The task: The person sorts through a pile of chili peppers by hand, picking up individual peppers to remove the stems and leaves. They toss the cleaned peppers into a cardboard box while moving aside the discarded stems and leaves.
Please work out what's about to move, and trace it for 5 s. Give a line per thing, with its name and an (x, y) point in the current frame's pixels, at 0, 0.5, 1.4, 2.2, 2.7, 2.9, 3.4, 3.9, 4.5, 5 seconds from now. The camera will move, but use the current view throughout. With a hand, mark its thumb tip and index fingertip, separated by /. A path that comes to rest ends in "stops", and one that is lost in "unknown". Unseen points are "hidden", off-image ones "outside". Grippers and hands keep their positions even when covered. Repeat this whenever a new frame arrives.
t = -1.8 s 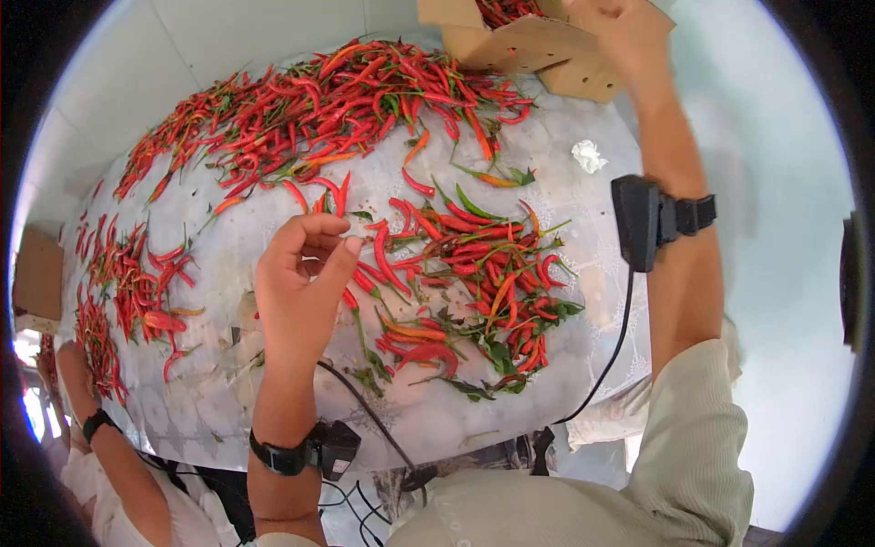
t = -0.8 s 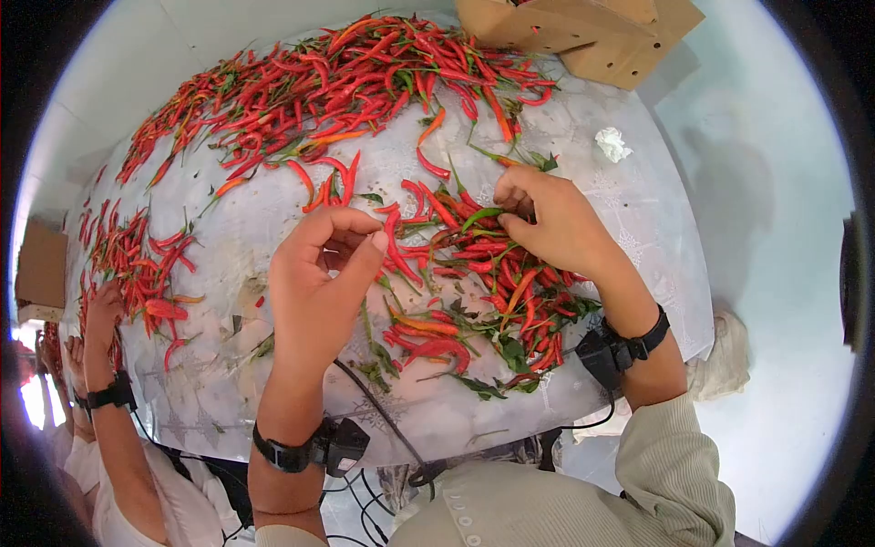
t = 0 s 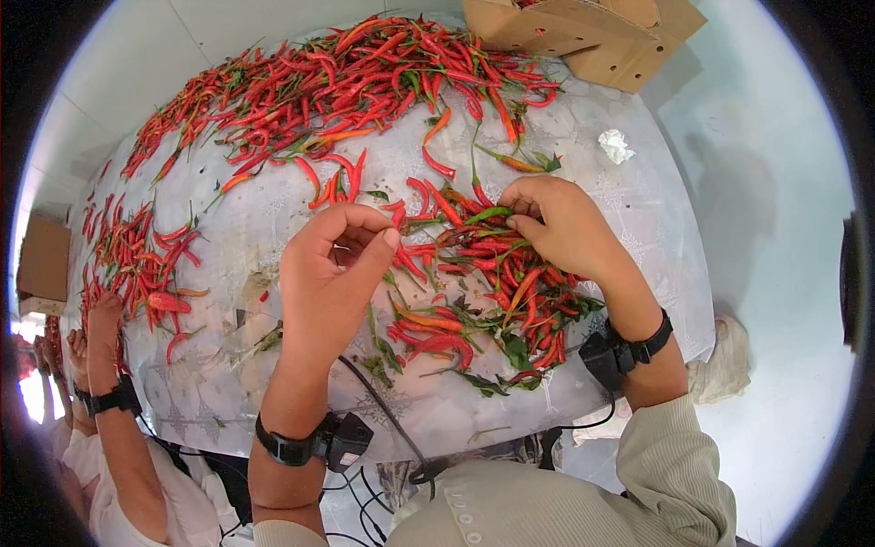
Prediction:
green chili pepper: (489, 215) (493, 187) (769, 100) hidden hidden hidden hidden hidden hidden hidden
blemished long red chili pepper: hidden hidden hidden hidden hidden hidden (462, 232) (471, 167) (477, 139) (415, 195)
left hand: (390, 234)/(388, 228) (395, 239)/(392, 223) (386, 227)/(410, 230) (397, 238)/(420, 264) (138, 243)/(147, 221) (230, 199)/(249, 180) (416, 242)/(408, 245) (407, 243)/(396, 232) (417, 236)/(412, 239) (465, 257)/(463, 252)
right hand: (516, 222)/(513, 210) (505, 213)/(503, 201) (731, 95)/(731, 89) (517, 223)/(515, 184) (545, 224)/(546, 208) (525, 232)/(530, 222) (509, 239)/(509, 231) (533, 208)/(535, 198) (528, 206)/(528, 202) (486, 254)/(480, 241)

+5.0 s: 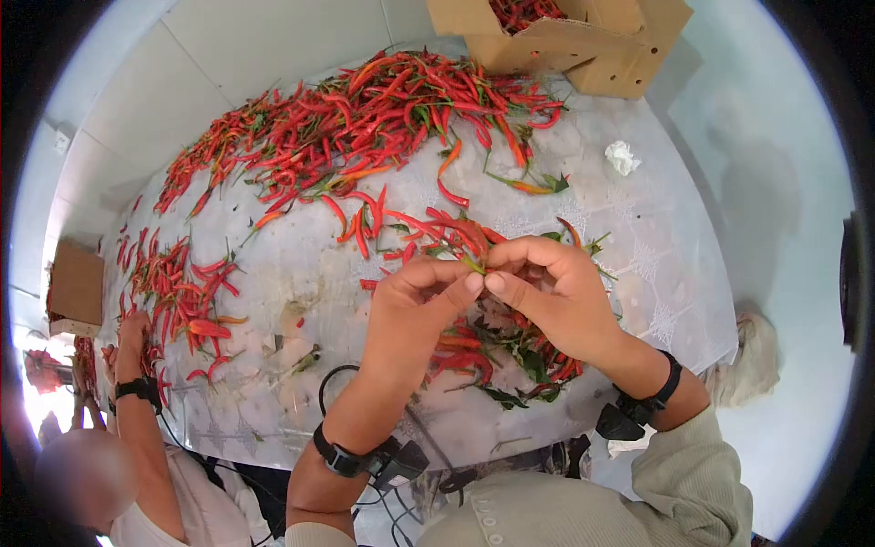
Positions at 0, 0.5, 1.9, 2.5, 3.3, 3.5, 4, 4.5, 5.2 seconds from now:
blemished long red chili pepper: (427, 230) (424, 261) hidden hidden hidden hidden hidden hidden hidden
orange-red chili pepper: hidden hidden (506, 262) (506, 262) (557, 52) outside hidden hidden hidden
left hand: (475, 282)/(473, 276) (471, 288)/(475, 285) (440, 275)/(441, 273) (438, 273)/(439, 270) (426, 268)/(427, 269) (421, 267)/(422, 270) (431, 270)/(430, 267) (445, 280)/(440, 271) (445, 282)/(440, 270)
right hand: (492, 278)/(488, 266) (502, 278)/(501, 270) (524, 255)/(536, 238) (528, 254)/(536, 239) (603, 79)/(605, 83) outside (539, 278)/(542, 255) (518, 286)/(519, 255) (523, 278)/(524, 263)

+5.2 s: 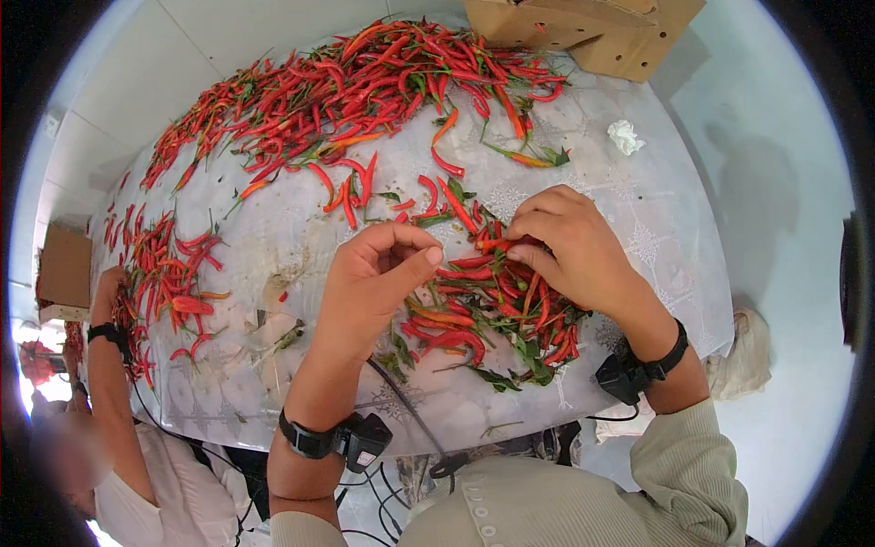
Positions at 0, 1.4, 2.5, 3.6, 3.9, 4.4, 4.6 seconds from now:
plump red chili pepper: hidden (444, 216) (471, 224) hidden hidden hidden hidden
thin orange-red chili pepper: hidden hidden hidden (504, 243) (504, 243) (494, 233) (506, 222)
left hand: (437, 253)/(432, 241) (427, 239)/(438, 247) (451, 251)/(451, 246) (431, 245)/(435, 243) (432, 246)/(432, 240) (437, 250)/(432, 251) (436, 251)/(431, 252)
right hand: (520, 253)/(522, 238) (517, 271)/(521, 257) (492, 251)/(490, 236) unknown

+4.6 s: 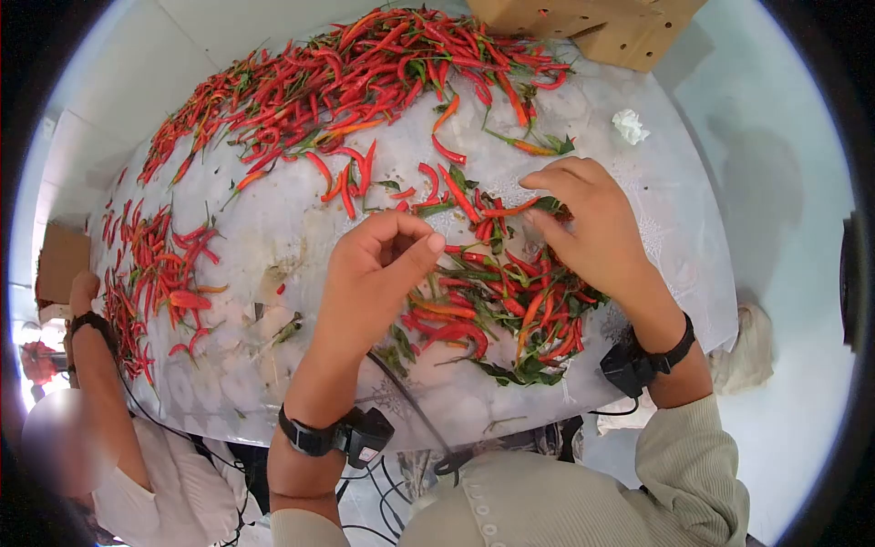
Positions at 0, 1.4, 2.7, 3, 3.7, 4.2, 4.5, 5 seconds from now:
thin orange-red chili pepper: (510, 211) (476, 226) hidden hidden hidden hidden hidden hidden
curved red chili with long stem: hidden (422, 216) (383, 175) (395, 183) (497, 227) (542, 182) stops
left hand: (437, 241)/(432, 242) (436, 233)/(443, 230) (384, 205)/(381, 207) (400, 217)/(406, 214) (464, 273)/(474, 275) (456, 257)/(466, 257) stops
right hand: (530, 218)/(540, 202) (488, 268)/(491, 246) (482, 274)/(475, 252) (481, 259)/(469, 233) (505, 260)/(497, 237) (537, 213)/(533, 191) stops

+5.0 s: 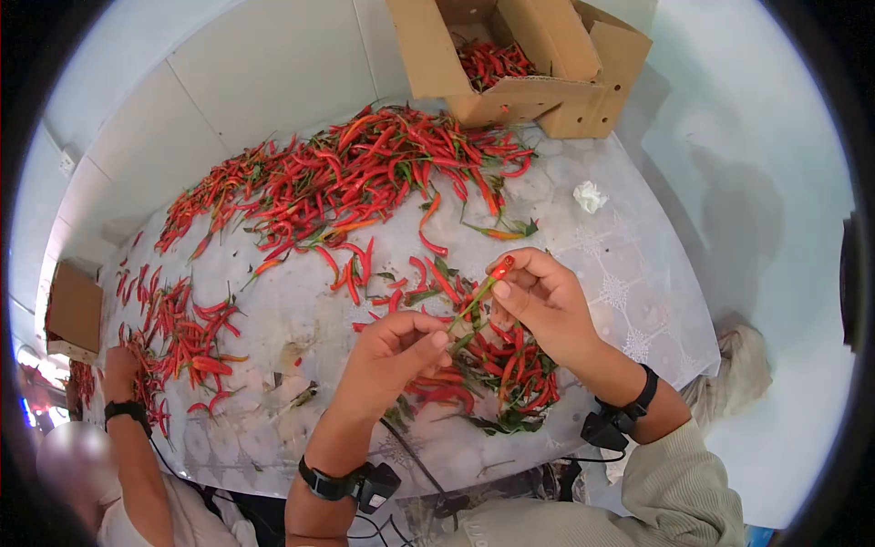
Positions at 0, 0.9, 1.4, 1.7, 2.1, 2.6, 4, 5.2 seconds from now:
curved red chili with long stem: (502, 268) (630, 190) (757, 152) hidden hidden hidden hidden hidden
left hand: (440, 334)/(444, 333) (433, 335)/(434, 337) (404, 316)/(405, 317) (378, 301)/(380, 304) (374, 300)/(375, 300) (360, 296)/(364, 297) (364, 297)/(366, 297) (455, 365)/(453, 342)
right hand: (497, 289)/(494, 276) (620, 199)/(619, 189) (725, 144)/(746, 133) outside (445, 245)/(447, 235) (435, 255)/(442, 244) (527, 325)/(528, 282) (512, 328)/(497, 326)

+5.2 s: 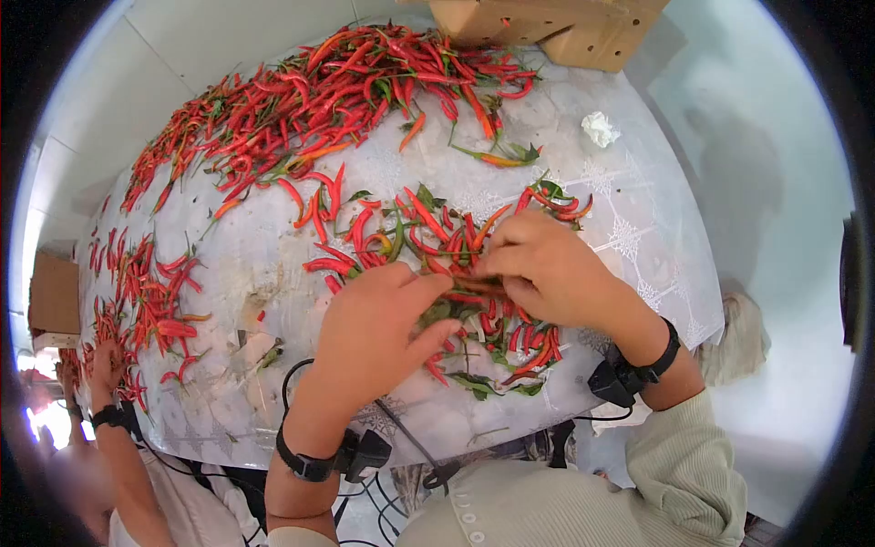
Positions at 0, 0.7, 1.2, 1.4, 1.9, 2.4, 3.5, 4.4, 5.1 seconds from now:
orange chili with green tip: hidden (433, 275) (420, 284) (417, 267) (393, 253) (314, 236) (417, 261) hidden hidden
left hand: (441, 319)/(438, 291) (373, 282)/(367, 273) (375, 278)/(368, 276) (377, 279)/(373, 270) (387, 264)/(403, 245) (294, 224)/(318, 226) (421, 284)/(421, 271) (433, 319)/(438, 291) (133, 295)/(153, 265)
right hand: (512, 275)/(493, 271) (502, 248)/(497, 240) (448, 297)/(456, 280) (451, 275)/(459, 257) (447, 290)/(428, 249) (436, 305)/(401, 286) (455, 257)/(456, 251) (442, 285)/(436, 254) (502, 282)/(500, 261)

